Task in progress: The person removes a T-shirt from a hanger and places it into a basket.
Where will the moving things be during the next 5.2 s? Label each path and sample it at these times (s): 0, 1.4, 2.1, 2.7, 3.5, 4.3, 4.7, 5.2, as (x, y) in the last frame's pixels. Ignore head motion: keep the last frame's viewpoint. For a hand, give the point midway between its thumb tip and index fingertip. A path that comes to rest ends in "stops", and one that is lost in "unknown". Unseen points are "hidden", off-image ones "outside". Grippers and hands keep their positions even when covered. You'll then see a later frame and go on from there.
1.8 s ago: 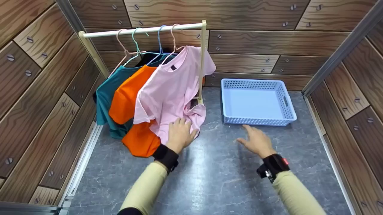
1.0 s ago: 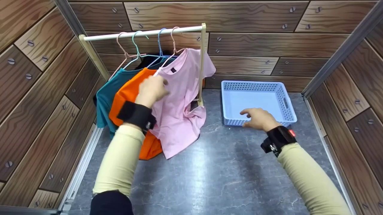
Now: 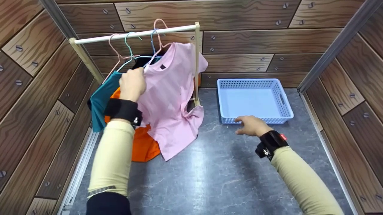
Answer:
pink T-shirt: (171, 97) (181, 127) (209, 134) (211, 135) (206, 136) (205, 140) (201, 143) (196, 156)
pink hanger: (160, 49) (192, 105) (227, 106) (218, 112) (196, 110) (202, 109) (208, 105) (210, 100)
left hand: (150, 80) (163, 115) (203, 115) (217, 114) (196, 114) (199, 114) (210, 110) (212, 102)
right hand: (239, 129) (229, 114) (253, 116) (245, 118) (253, 125) (239, 128) (215, 130) (200, 148)

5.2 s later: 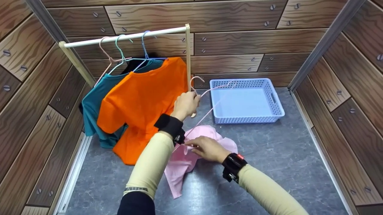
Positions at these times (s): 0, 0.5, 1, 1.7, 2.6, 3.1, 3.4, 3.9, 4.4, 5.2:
pink T-shirt: (190, 156) (191, 152) (191, 152) (191, 152) (191, 152) (191, 152) (191, 151) (196, 158) (209, 159) (241, 90)
pink hanger: (202, 100) (182, 99) (160, 100) (171, 62) (185, 64) (172, 67) stops
left hand: (204, 102) (186, 104) (165, 102) (178, 57) (191, 58) (175, 79) (167, 107) (178, 125) (181, 126) (181, 129)
right hand: (194, 148) (213, 147) (224, 148) (229, 152) (228, 155) (214, 142) (200, 150) (209, 155) (221, 144) (255, 85)

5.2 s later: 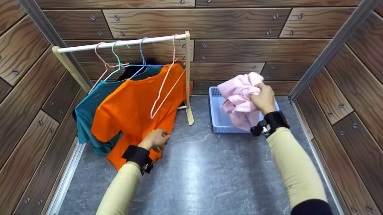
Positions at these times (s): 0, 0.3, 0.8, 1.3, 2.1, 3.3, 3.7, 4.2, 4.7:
pink T-shirt: (241, 100) (235, 107) (227, 130) (227, 130) (231, 136) stops
orange T-shirt: (139, 107) (139, 107) (139, 107) (139, 107) (140, 120) (143, 115) (140, 126) (140, 136) (140, 142)
blue hanger: (144, 66) (144, 66) (144, 66) (144, 66) (144, 67) (138, 58) (128, 83) (128, 110) (133, 120)
left hand: (177, 138) (177, 140) (179, 140) (174, 134) (132, 87) (134, 84) (124, 107) (123, 128) (125, 133)
right hand: (255, 96) (242, 108) (234, 127) (240, 123) (243, 132) (235, 145) (230, 147) (229, 149) (228, 150)

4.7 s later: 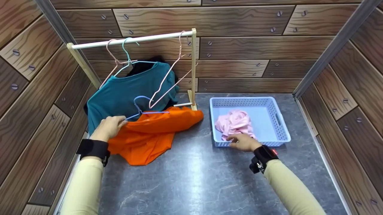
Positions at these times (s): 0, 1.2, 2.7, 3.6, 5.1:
orange T-shirt: (150, 133) (171, 133) (186, 137) (180, 147) (176, 155)
blue hanger: (141, 114) (182, 114) (184, 116) (195, 110) (147, 121)
left hand: (133, 126) (172, 121) (180, 120) (198, 115) (153, 122)
right hand: (233, 144) (224, 125) (247, 130) (192, 148) (208, 151)

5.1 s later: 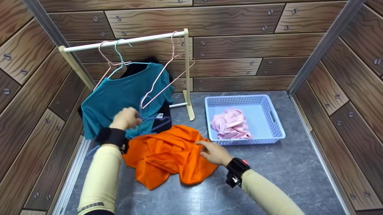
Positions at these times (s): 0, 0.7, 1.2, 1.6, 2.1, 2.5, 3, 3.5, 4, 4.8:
orange T-shirt: (171, 155) (171, 155) (171, 155) (171, 155) (171, 155) (167, 156) (176, 160) (181, 166) (179, 154) (240, 105)
blue hanger: (142, 122) (147, 59) (158, 64) (159, 59) (158, 70) (153, 72) stops
left hand: (148, 123) (153, 64) (164, 69) (163, 63) (157, 79) (139, 104) (148, 136) (164, 141) (163, 138) (163, 135)
right hand: (204, 150) (208, 153) (207, 157) (207, 158) (201, 157) (193, 168) (190, 159) (199, 163) (202, 140) (265, 89)

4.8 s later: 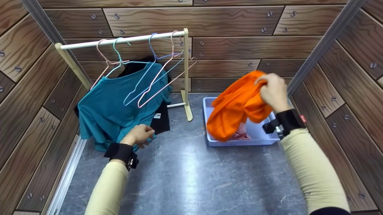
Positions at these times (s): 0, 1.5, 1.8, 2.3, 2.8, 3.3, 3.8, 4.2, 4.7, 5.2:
orange T-shirt: (238, 105) (225, 114) stops
teal T-shirt: (119, 104) (119, 104) (119, 104) (122, 106) (130, 107) (133, 105) (126, 107) (124, 118) (129, 129) (135, 131)
mint green hanger: (120, 64) (120, 64) (120, 64) (120, 63) (124, 64) (125, 61) (112, 65) (109, 91) (119, 116) (128, 127)
left hand: (161, 134) (153, 133) (139, 122) (110, 88) (121, 89) (122, 82) (106, 90) (106, 112) (113, 133) (121, 142)
right hand: (263, 90) (229, 130) (228, 131) (221, 144) (222, 149) (221, 151) (220, 154) (219, 156) (220, 157) (219, 159)

